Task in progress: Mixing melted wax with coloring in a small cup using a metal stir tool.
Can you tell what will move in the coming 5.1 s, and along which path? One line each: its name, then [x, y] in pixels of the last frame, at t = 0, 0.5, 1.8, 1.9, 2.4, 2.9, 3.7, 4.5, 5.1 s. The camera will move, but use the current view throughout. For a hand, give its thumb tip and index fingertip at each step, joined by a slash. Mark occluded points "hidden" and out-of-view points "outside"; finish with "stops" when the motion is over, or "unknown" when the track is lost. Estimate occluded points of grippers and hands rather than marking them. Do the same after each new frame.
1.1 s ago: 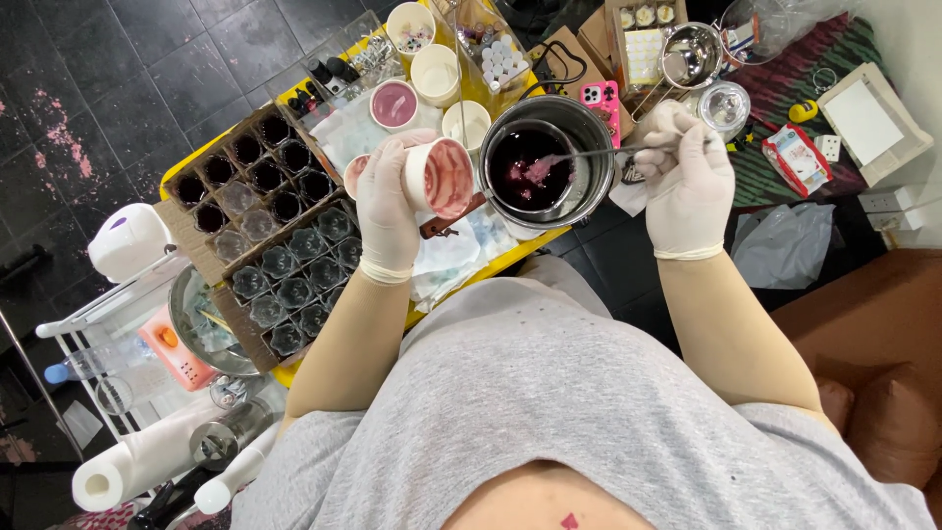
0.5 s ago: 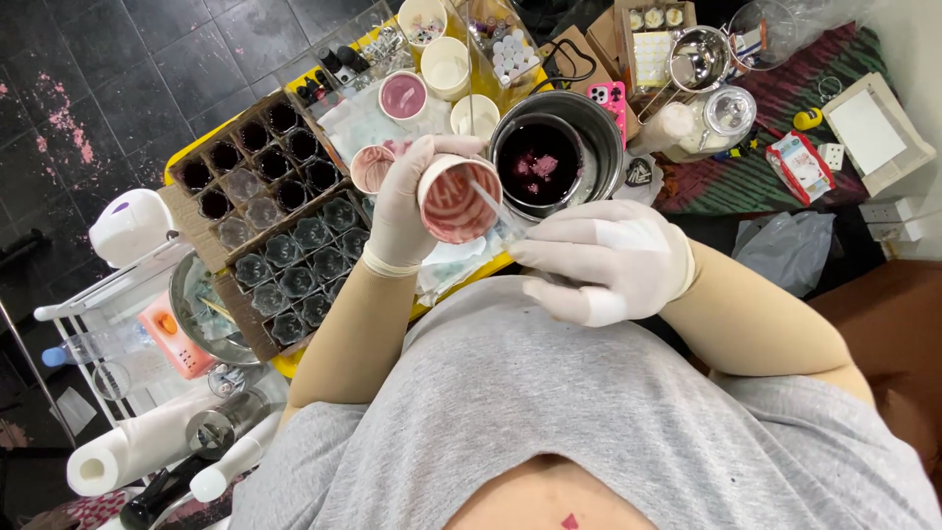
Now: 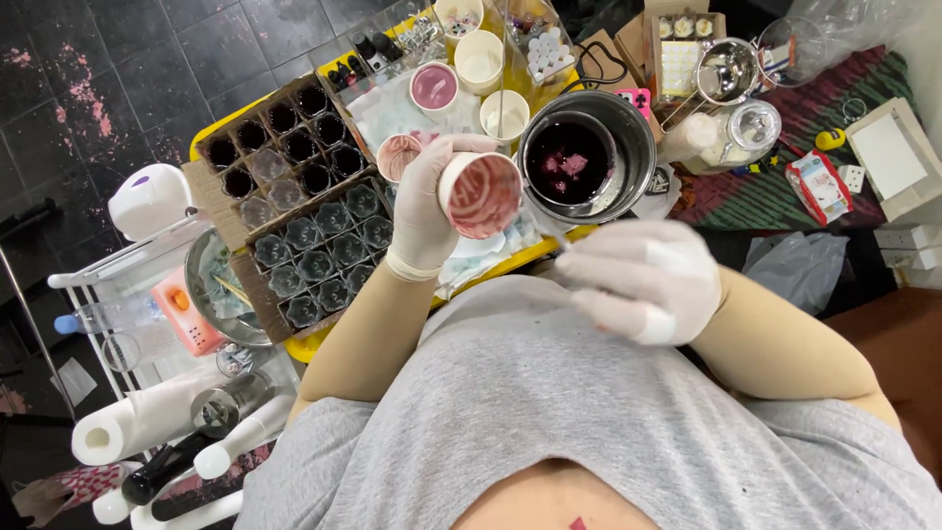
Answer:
white paper cup with pink wax residue: [480, 194] [485, 198] [464, 189] [467, 191] [471, 192] [466, 187] [462, 170] [440, 150] [437, 147]
long metal stirring spoon: [551, 228] [538, 249] [551, 224] [545, 251] [542, 232] [540, 238] [521, 244] [523, 216] [502, 234]
left hand: [445, 147]/[486, 150] [460, 161]/[487, 159] [424, 147]/[464, 147] [428, 146]/[466, 148] [431, 154]/[466, 150] [424, 146]/[459, 145] [423, 145]/[449, 131] [406, 139]/[443, 123] [390, 139]/[401, 131]
right hand: [579, 301]/[579, 289] [571, 321]/[570, 314] [577, 304]/[579, 285] [570, 319]/[570, 299] [561, 308]/[562, 293] [560, 323]/[563, 301] [560, 322]/[558, 309] [545, 312]/[540, 295] [534, 333]/[527, 314]

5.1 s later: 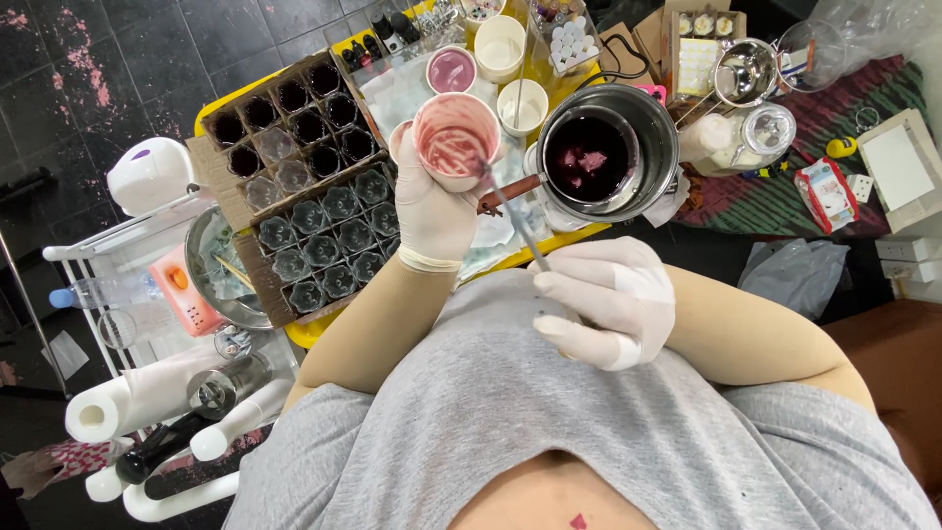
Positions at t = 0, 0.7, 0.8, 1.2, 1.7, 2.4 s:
white paper cup with pink wax residue: [456, 140] [454, 139] [465, 147] [486, 169] [479, 160] [496, 168]
long metal stirring spoon: [523, 231] [611, 175] [612, 174] [623, 138] [624, 136] [600, 157]
left hand: [409, 129]/[421, 122] [408, 120]/[454, 112] [413, 119]/[452, 111] [452, 118]/[502, 139] [439, 114]/[478, 125] [468, 138]/[494, 135]
right hand: [549, 333]/[545, 314] [784, 188]/[745, 168] [762, 149]/[729, 125] [715, 45]/[679, 60] [754, 31]/[700, 50] [700, 63]/[662, 80]

